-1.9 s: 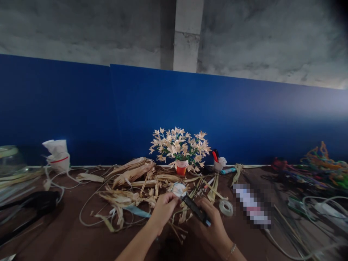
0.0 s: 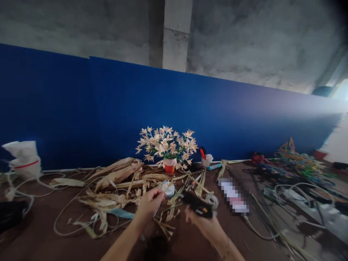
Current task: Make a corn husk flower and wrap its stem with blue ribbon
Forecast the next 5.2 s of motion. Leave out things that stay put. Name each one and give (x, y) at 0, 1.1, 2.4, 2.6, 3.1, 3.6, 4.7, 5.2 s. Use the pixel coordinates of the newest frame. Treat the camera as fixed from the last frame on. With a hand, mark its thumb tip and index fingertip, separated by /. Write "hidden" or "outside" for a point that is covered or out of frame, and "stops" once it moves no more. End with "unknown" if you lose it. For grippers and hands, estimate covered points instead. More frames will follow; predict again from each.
black hot glue gun: (198, 205) (211, 206) stops
corn husk flower on a wire stem: (166, 188) (136, 172) (160, 193) (161, 199) (164, 196) stops
strip of blue ribbon: (121, 213) (128, 216) (159, 204) (162, 208) hidden hidden (170, 211) (168, 206)
left hand: (167, 193)/(165, 199) (134, 183)/(133, 187) (158, 197)/(156, 200) (157, 197)/(156, 199) (165, 203)/(162, 207) (166, 204)/(162, 208) (166, 200)/(162, 206) (170, 204)/(167, 210)
right hand: (192, 205)/(191, 204) (143, 212)/(140, 215) (161, 207)/(160, 200) (165, 203)/(165, 207) (169, 199)/(170, 204) (169, 199)/(168, 204) (173, 196)/(174, 199) (169, 198)/(170, 207)

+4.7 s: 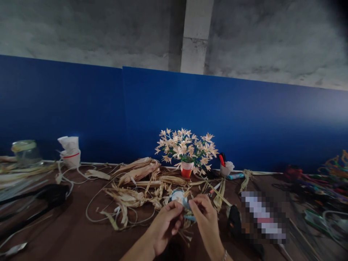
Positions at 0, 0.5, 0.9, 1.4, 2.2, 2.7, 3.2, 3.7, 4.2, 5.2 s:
strip of blue ribbon: (189, 217) (187, 212) (185, 208) (182, 218) (187, 208) (183, 213) (186, 208) (182, 215) (187, 214) (183, 212)
left hand: (184, 205)/(180, 211) (188, 210)/(184, 216) (184, 206)/(183, 199) (184, 210)/(180, 214) (182, 204)/(181, 210) (181, 204)/(179, 210) (182, 203)/(178, 210) (184, 206)/(180, 209) (184, 205)/(182, 209) (183, 205)/(178, 210)
right hand: (192, 201)/(191, 205) (187, 203)/(188, 213) (188, 205)/(190, 213) (181, 210)/(185, 217) (186, 210)/(185, 220) (184, 209)/(186, 215) (187, 207)/(185, 216) (185, 211)/(189, 218) (186, 211)/(184, 215) (185, 209)/(186, 215)

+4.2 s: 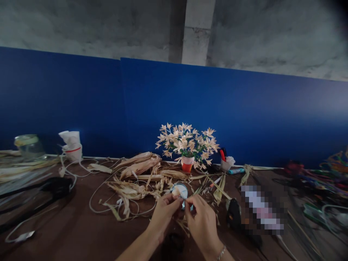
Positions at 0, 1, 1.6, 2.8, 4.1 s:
strip of blue ribbon: (188, 207) (183, 205) (180, 205) (182, 203) (183, 204)

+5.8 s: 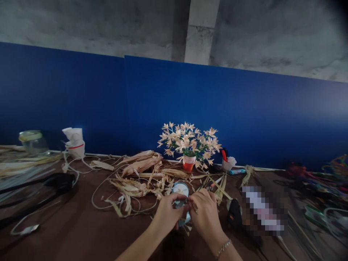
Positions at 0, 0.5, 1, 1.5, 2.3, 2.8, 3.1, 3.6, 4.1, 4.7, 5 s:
corn husk flower on a wire stem: (182, 209) (185, 214) (192, 225) (187, 224) stops
strip of blue ribbon: (185, 218) (182, 211) (183, 220) (182, 215) (184, 210) (185, 208) (189, 209) (189, 209) (185, 208) (184, 208) (188, 208)
left hand: (187, 204)/(186, 198) (186, 201)/(186, 202) (188, 207)/(186, 210) (187, 205)/(184, 207) (186, 206)/(182, 208) (186, 206)/(182, 207) (185, 204)/(182, 206) (185, 205)/(183, 207) (185, 207)/(183, 209) (182, 205)/(182, 205) (182, 204)/(182, 205)
right hand: (191, 202)/(189, 206) (186, 204)/(184, 206) (189, 214)/(188, 220) (185, 209)/(186, 213) (184, 212)/(185, 214) (184, 211)/(182, 214) (185, 210)/(184, 212) (184, 210)/(183, 212) (182, 210)/(180, 215) (183, 209)/(181, 215) (186, 209)/(184, 210)

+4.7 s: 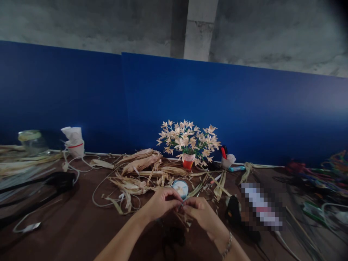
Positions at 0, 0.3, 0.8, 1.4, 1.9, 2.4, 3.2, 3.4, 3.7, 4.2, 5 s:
strip of blue ribbon: (183, 205) (188, 205) (181, 204) (186, 206) (182, 206) (182, 202) (184, 197) (184, 198) (182, 196) hidden hidden
left hand: (182, 202)/(182, 202) (181, 201)/(181, 202) (180, 202)/(181, 201) (180, 204)/(181, 205) (181, 205)/(181, 205) (182, 202)/(175, 200) (181, 193)/(184, 196) (183, 194)/(184, 196) (183, 192)/(183, 196) (182, 204)/(182, 208) (180, 203)/(181, 206)
right hand: (182, 206)/(180, 212) (185, 205)/(183, 207) (182, 205)/(182, 212) (183, 207)/(182, 208) (183, 208)/(180, 212) (184, 205)/(183, 209) (189, 197)/(187, 201) (188, 198)/(186, 202) (187, 199)/(183, 201) (183, 201)/(179, 196) (186, 200)/(184, 203)

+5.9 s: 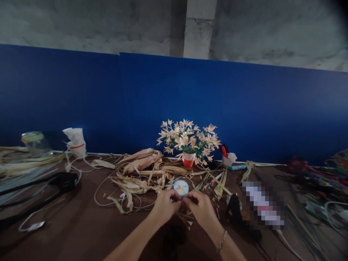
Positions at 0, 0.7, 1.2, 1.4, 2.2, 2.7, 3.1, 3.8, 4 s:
corn husk flower on a wire stem: (183, 215) (182, 214) (169, 206) (168, 204) (160, 216) (168, 178) (169, 177) (169, 175) (168, 173)
strip of blue ribbon: hidden (183, 199) (180, 196) (179, 198) (178, 211) (177, 206) stops
small corn husk flower: (181, 187) (181, 187) (182, 187) (183, 188) (170, 208) (178, 181) (178, 181) (179, 180) (182, 177)
left hand: (180, 202)/(181, 202) (179, 202)/(184, 203) (176, 196)/(176, 198) (175, 193)/(174, 197) (170, 211)/(172, 206) (176, 186)/(177, 184) (176, 185)/(177, 187) (176, 184)/(177, 187) (173, 182)/(174, 186)
right hand: (186, 199)/(184, 201) (187, 199)/(185, 201) (188, 187)/(184, 186) (188, 184)/(186, 186) (178, 204)/(175, 207) (179, 186)/(175, 186) (178, 186)/(176, 190) (177, 186)/(177, 190) (179, 182)/(180, 185)

